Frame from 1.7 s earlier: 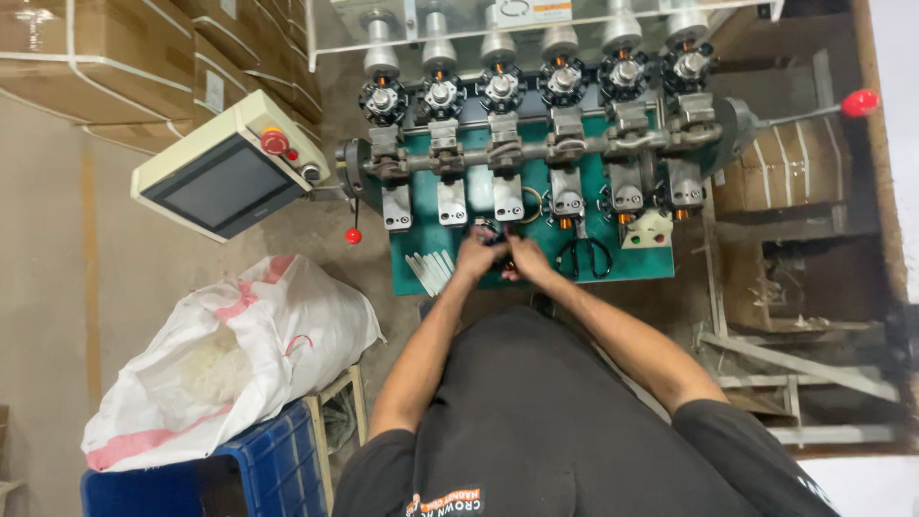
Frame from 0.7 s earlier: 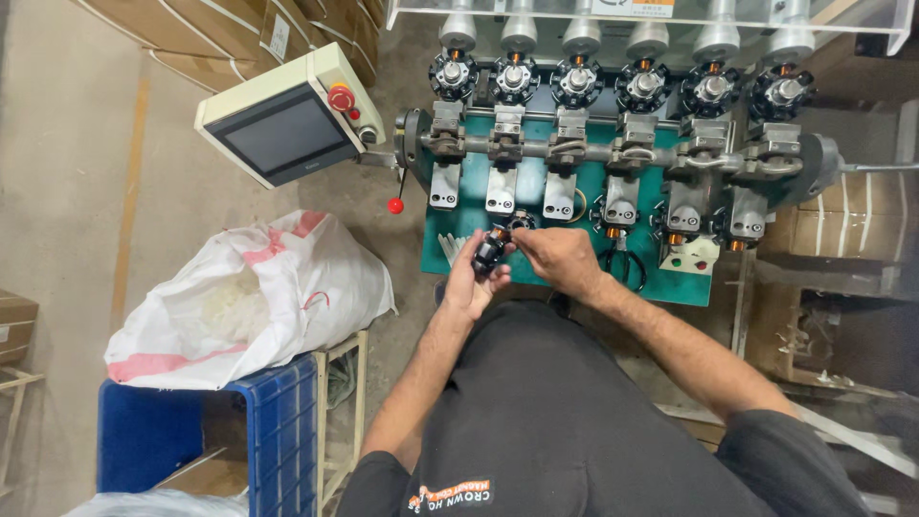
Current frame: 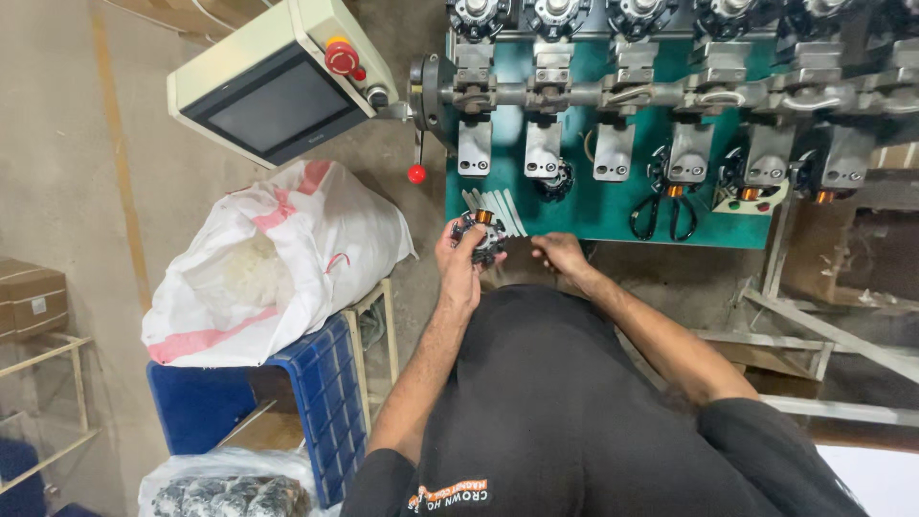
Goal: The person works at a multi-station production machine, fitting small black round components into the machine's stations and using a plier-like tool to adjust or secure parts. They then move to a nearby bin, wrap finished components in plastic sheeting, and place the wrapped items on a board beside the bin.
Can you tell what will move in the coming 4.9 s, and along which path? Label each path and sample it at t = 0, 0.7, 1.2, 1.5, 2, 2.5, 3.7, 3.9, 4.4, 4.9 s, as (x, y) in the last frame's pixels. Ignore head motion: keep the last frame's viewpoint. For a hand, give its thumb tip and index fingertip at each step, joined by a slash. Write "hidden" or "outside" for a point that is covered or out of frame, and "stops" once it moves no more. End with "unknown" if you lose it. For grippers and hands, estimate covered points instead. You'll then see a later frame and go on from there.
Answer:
black round stator with copper coil: (480, 238) (491, 244) (467, 270) (457, 268) (466, 268) (467, 265) (526, 232) (529, 242) (545, 202) (559, 198)
white tape strip: hidden hidden (514, 211) (514, 211) (514, 207) (514, 210) (538, 221) (546, 238) hidden hidden
left hand: (480, 227)/(480, 220) (501, 249)/(486, 220) (476, 270)/(465, 252) (468, 269)/(459, 251) (475, 270)/(466, 252) (477, 268)/(468, 249) (529, 240)/(525, 207) (538, 254)/(535, 199) (555, 197)/(546, 173) (574, 174)/(568, 169)
right hand: (529, 233)/(529, 243) (538, 205)/(539, 217) (522, 217)/(516, 232) (533, 206)/(529, 222) (521, 213)/(524, 218) (518, 222)/(524, 230) (556, 215)/(559, 202) (564, 257)/(561, 226) (557, 198)/(560, 199) (564, 170)/(571, 180)

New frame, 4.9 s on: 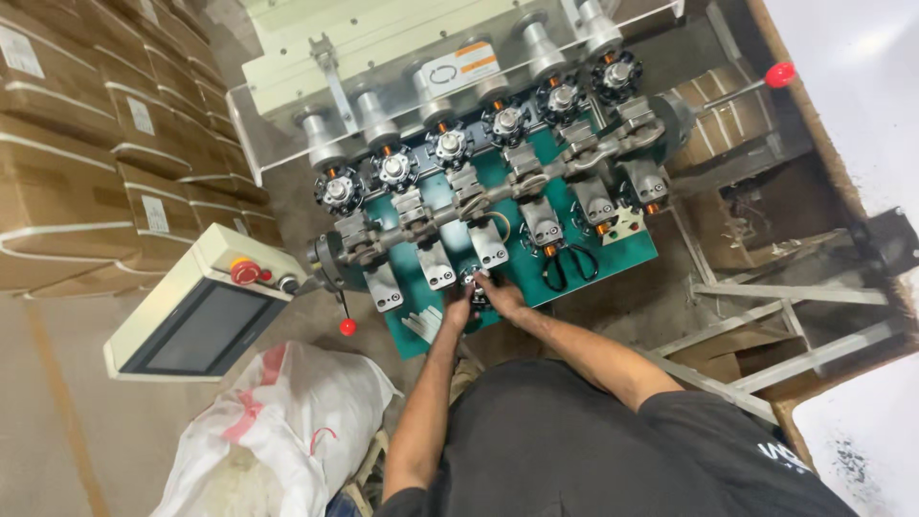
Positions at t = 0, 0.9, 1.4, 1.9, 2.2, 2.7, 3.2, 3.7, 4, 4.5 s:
black round stator with copper coil: (478, 292) (882, 480) hidden hidden hidden hidden hidden hidden hidden hidden
black round stator with copper coil: (472, 279) (868, 474) hidden hidden hidden hidden hidden hidden hidden hidden
black round stator with copper coil: (544, 237) (528, 247) (525, 244) (554, 244) (553, 251) (536, 281) (483, 310) (473, 316) (470, 317) (440, 326)
left hand: (479, 269)/(474, 266) (476, 228)/(492, 221) (475, 225)/(489, 212) (511, 208)/(526, 200) (519, 201)/(528, 193) (545, 252)/(524, 242) (487, 294)/(484, 289) (473, 305)/(458, 296) (436, 301)/(467, 292) (443, 321)/(435, 310)
right hand: (469, 269)/(482, 273) (889, 468)/(873, 477) (776, 342)/(763, 342) (556, 222)/(537, 232) (560, 209)/(537, 220) (536, 242)/(517, 265) (526, 275)/(506, 281) (502, 299)/(487, 294) (476, 300)/(473, 292) (480, 330)/(481, 328)

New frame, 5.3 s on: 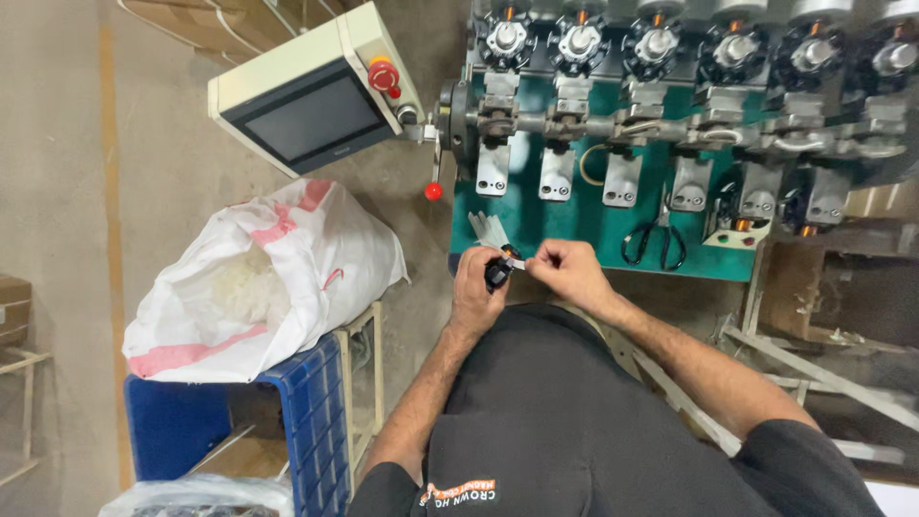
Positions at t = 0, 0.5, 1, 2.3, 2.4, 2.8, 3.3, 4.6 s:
black round stator with copper coil: (497, 270) (554, 243) (533, 262) (562, 209) stops
black round stator with copper coil: (744, 205) (744, 205) (744, 205) (679, 230) (671, 244) (570, 235) (541, 238) (485, 279)
white tape strip: (517, 263) (565, 235) (539, 255) hidden hidden hidden hidden hidden
left hand: (504, 274)/(495, 253) (557, 250)/(555, 215) (545, 249)/(551, 244) (697, 230)/(679, 207) (673, 250)/(668, 227) (575, 227)/(570, 223) (519, 219)/(537, 219) (495, 284)/(483, 259)
right hand: (527, 261)/(540, 270) (586, 241)/(584, 229) (540, 250)/(549, 248) (701, 195)/(674, 218) (671, 215)/(663, 213) (606, 254)/(603, 248) (570, 237)/(566, 231) (517, 269)/(528, 277)

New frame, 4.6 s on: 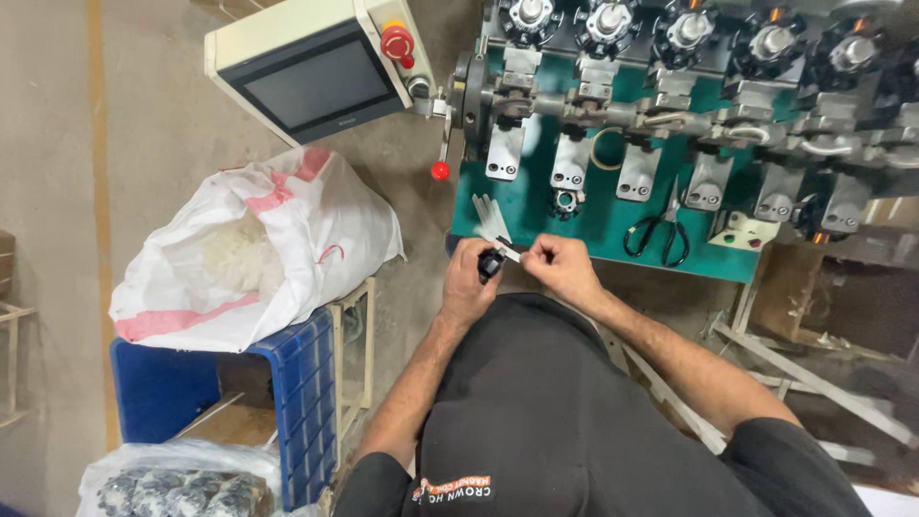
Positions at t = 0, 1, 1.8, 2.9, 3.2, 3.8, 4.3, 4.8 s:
black round stator with copper coil: (490, 263) (539, 267) hidden hidden hidden hidden hidden hidden
black round stator with copper coil: (824, 218) (824, 218) (824, 218) (639, 269) (573, 232) (548, 225) (529, 228) (461, 265)
white tape strip: (510, 253) (548, 261) hidden hidden hidden hidden hidden hidden
left hand: (498, 268)/(488, 242) (547, 254)/(555, 244) (558, 234)/(559, 237) (646, 269)/(645, 264) (579, 219)/(580, 213) (531, 205)/(548, 205) (534, 222)/(531, 218) (471, 265)/(463, 251)
right hand: (521, 254)/(531, 263) (551, 266)/(558, 262) (700, 265)/(691, 260) (659, 236)/(647, 244) (634, 248)/(627, 239) (578, 223)/(578, 215) (555, 258)/(557, 256) (500, 230)/(500, 237)

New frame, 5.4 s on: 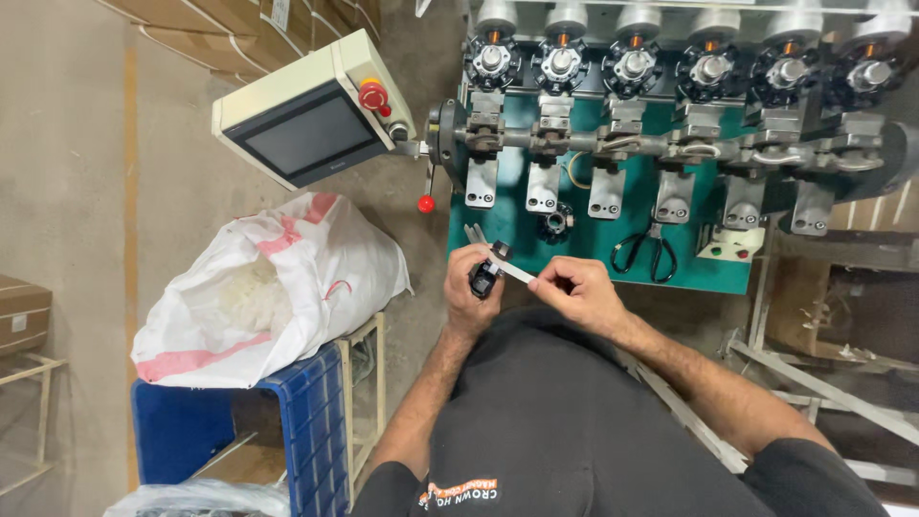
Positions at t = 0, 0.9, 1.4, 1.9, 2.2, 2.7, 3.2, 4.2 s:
black round stator with copper coil: (487, 274) (548, 264) (550, 259) (547, 265) (546, 265) (553, 274) stops
white tape strip: (513, 270) (570, 259) (557, 262) (569, 261) (569, 256) (570, 248) (576, 256) (580, 254)
left hand: (500, 271)/(482, 254) (565, 276)/(563, 251) (562, 273)/(565, 246) (564, 274)/(562, 249) (567, 275)/(556, 250) (560, 269)/(570, 254) (569, 275)/(558, 260) (580, 274)/(564, 251)
right hand: (532, 284)/(542, 288) (569, 285)/(560, 249) (574, 259)/(563, 244) (586, 263)/(563, 244) (576, 282)/(560, 249) (582, 261)/(564, 243) (593, 289)/(564, 239) (603, 280)/(603, 264)

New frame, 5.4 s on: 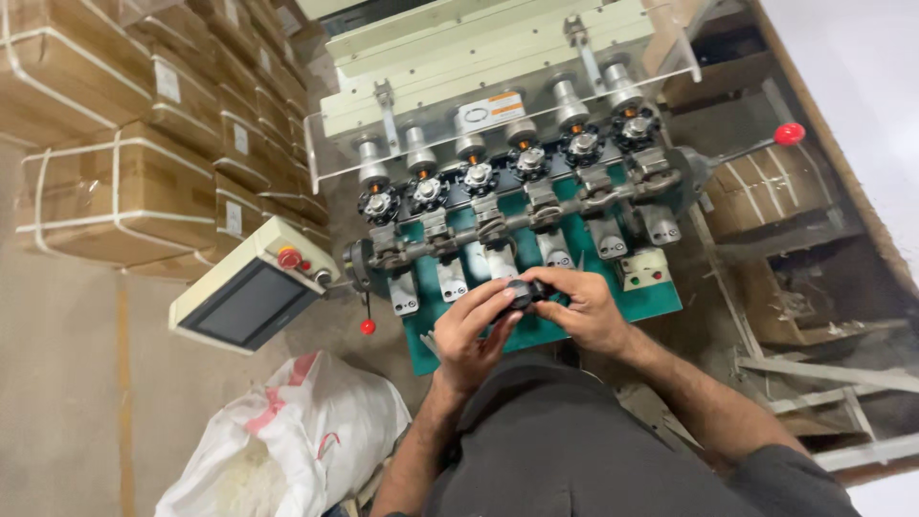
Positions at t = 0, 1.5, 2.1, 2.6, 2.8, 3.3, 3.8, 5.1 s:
black round stator with copper coil: (487, 296) (487, 296) (487, 296) (487, 296) (487, 296) (489, 292) (603, 346) hidden
black round stator with copper coil: (520, 296) (542, 306) (521, 318) (516, 368) (511, 368) (501, 315) (603, 367) hidden
white tape strip: hidden (553, 297) (530, 314) (519, 373) (515, 371) hidden hidden hidden
left hand: (516, 309)/(505, 290) (552, 321)/(531, 284) (531, 328)/(523, 303) (514, 362)/(521, 352) (516, 362)/(515, 351) (507, 294)/(497, 280) (545, 332)/(546, 334) (542, 352)/(542, 355)
right hand: (532, 307)/(525, 281) (560, 317)/(555, 287) (549, 331)/(539, 300) (524, 356)/(529, 343) (518, 361)/(523, 357) (493, 295)/(497, 304) (603, 342)/(595, 348) (835, 338)/(819, 339)

